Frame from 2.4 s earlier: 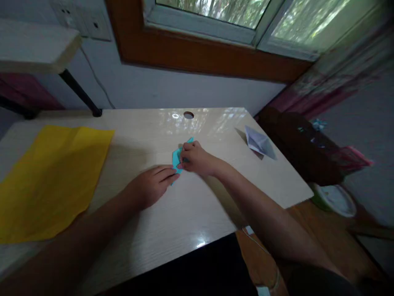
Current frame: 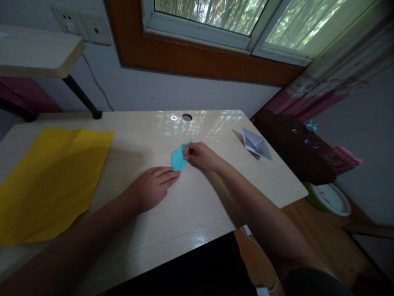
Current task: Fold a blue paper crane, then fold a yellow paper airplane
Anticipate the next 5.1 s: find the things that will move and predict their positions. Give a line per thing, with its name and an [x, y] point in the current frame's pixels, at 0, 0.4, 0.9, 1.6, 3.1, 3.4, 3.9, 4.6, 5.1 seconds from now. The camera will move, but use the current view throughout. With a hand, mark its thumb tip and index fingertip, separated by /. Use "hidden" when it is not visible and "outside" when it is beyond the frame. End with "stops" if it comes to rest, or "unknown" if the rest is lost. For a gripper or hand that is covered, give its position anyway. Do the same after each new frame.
blue folded origami paper: [180, 160] [179, 159] [180, 158] [179, 157] [174, 158] [174, 158] [170, 170] [169, 168] [166, 168]
left hand: [165, 186]/[180, 180] [164, 186]/[180, 179] [165, 185]/[181, 179] [164, 186]/[180, 178] [163, 186]/[177, 185] [162, 189]/[179, 186] [164, 183]/[174, 177] [167, 177]/[171, 173] [164, 172]/[170, 168]
right hand: [185, 158]/[185, 157] [185, 158]/[185, 155] [185, 154]/[191, 153] [184, 158]/[191, 158] [178, 167]/[177, 161] [178, 167]/[176, 161] [176, 176]/[171, 167] [182, 183]/[181, 179] [180, 175]/[178, 173]

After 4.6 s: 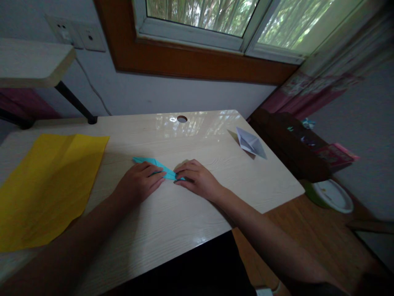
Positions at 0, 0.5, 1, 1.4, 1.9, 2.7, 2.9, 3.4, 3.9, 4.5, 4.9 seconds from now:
blue folded origami paper: [164, 170] [161, 170] [159, 167] [161, 167] [168, 162] [170, 163] [171, 162] [176, 160] [178, 160] [179, 177] [183, 183]
left hand: [162, 179]/[166, 175] [159, 175]/[165, 170] [155, 170]/[157, 161] [157, 172]/[158, 166] [164, 189]/[171, 178] [164, 191]/[174, 185] [164, 191]/[174, 187] [162, 186]/[170, 177] [160, 184]/[168, 170] stops
right hand: [177, 185]/[175, 181] [175, 177]/[173, 175] [167, 187]/[164, 186] [166, 188]/[163, 187] [172, 176]/[169, 178] [170, 163]/[166, 152] [171, 162]/[168, 151] [179, 157]/[176, 147] [178, 160]/[178, 155] [173, 172]/[177, 167] [171, 166]/[171, 167]

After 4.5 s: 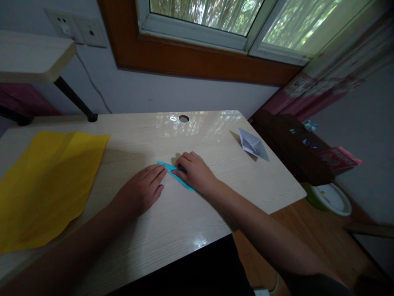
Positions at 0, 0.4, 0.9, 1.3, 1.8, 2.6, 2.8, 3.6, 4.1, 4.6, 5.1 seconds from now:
blue folded origami paper: [180, 178] [184, 184] [181, 189] [180, 189] [178, 190] [174, 193] [174, 193] [177, 195] stops
left hand: [162, 186]/[170, 173] [163, 185]/[168, 172] [162, 185]/[167, 169] [161, 183]/[164, 167] [160, 181]/[164, 167] [160, 180]/[163, 165] [160, 180]/[163, 166] [157, 178]/[161, 165] stops
right hand: [174, 173]/[178, 168] [172, 166]/[172, 168] [169, 169]/[171, 170] [168, 168]/[169, 169] [167, 168]/[164, 164] [166, 167]/[159, 164] [165, 168]/[159, 165] [162, 176]/[160, 165] stops

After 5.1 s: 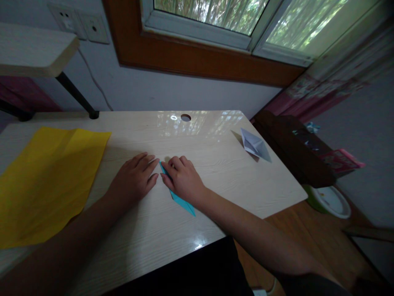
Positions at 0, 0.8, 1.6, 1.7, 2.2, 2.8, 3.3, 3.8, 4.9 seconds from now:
blue folded origami paper: [178, 195] [171, 171] [182, 172] [182, 172] [185, 165] [182, 160] [182, 161] [183, 162] [181, 158]
left hand: [156, 175]/[161, 162] [155, 174]/[160, 165] [161, 183]/[168, 176] [161, 184]/[170, 178] [162, 189]/[176, 183] [168, 192]/[177, 184] [167, 192]/[176, 185] [166, 193]/[179, 187] [170, 194]/[181, 184]
right hand: [162, 176]/[162, 165] [171, 176]/[168, 165] [180, 177]/[170, 172] [181, 178]/[170, 174] [183, 175]/[174, 175] [181, 164]/[182, 166] [182, 163]/[183, 168] [183, 166]/[184, 168] [177, 166]/[180, 168]

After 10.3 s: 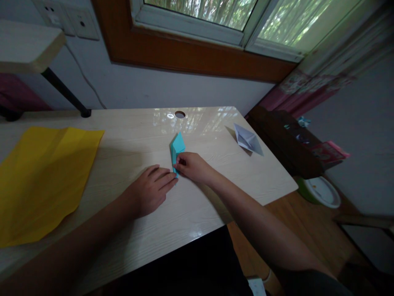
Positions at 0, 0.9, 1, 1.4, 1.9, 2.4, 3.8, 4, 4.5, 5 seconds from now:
right hand: [176, 165]/[177, 167] [176, 166]/[177, 168] [175, 166]/[177, 168] [175, 166]/[177, 168] [175, 166]/[176, 162] [175, 166]/[178, 161] [175, 155]/[176, 156] stops

